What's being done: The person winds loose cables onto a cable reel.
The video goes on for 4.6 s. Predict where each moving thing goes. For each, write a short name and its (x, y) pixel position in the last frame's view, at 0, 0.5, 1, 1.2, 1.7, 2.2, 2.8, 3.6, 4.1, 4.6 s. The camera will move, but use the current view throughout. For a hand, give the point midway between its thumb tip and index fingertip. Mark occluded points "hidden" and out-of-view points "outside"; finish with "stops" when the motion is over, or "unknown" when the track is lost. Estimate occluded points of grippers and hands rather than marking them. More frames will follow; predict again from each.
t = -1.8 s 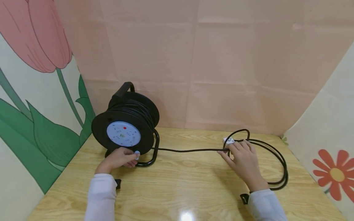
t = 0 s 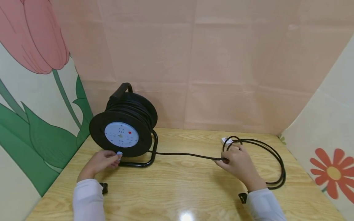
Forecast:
black cable with white plug: (225, 160) (226, 157) (226, 155) (226, 154) (226, 153) (225, 152) (224, 152) (221, 152) stops
left hand: (130, 159) (126, 158) (121, 155) (119, 154) (116, 151) (113, 149) (110, 147) (107, 142) (104, 139) (103, 137)
right hand: (230, 163) (230, 161) (230, 158) (230, 158) (230, 157) (229, 156) (228, 154) (225, 154) stops

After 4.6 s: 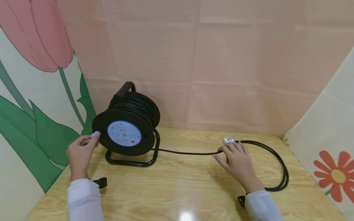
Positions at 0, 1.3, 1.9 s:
black cable with white plug: (222, 152) (218, 150) (213, 145)
left hand: (106, 136) (105, 127) (107, 121)
right hand: (226, 155) (220, 153) (213, 148)

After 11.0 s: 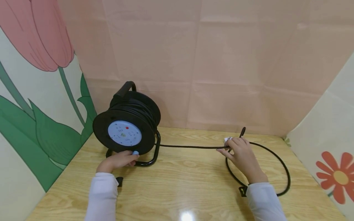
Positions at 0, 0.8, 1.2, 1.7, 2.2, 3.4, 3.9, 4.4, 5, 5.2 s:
black cable with white plug: (228, 147) (233, 148) (242, 144) (239, 144) (244, 142) (243, 142) (243, 141) stops
left hand: (146, 159) (140, 160) (135, 159) (131, 158) (127, 155) (116, 147) (113, 145) (110, 140) (107, 135) (107, 135)
right hand: (231, 151) (236, 154) (246, 149) (242, 148) (249, 145) (248, 145) (248, 144) stops

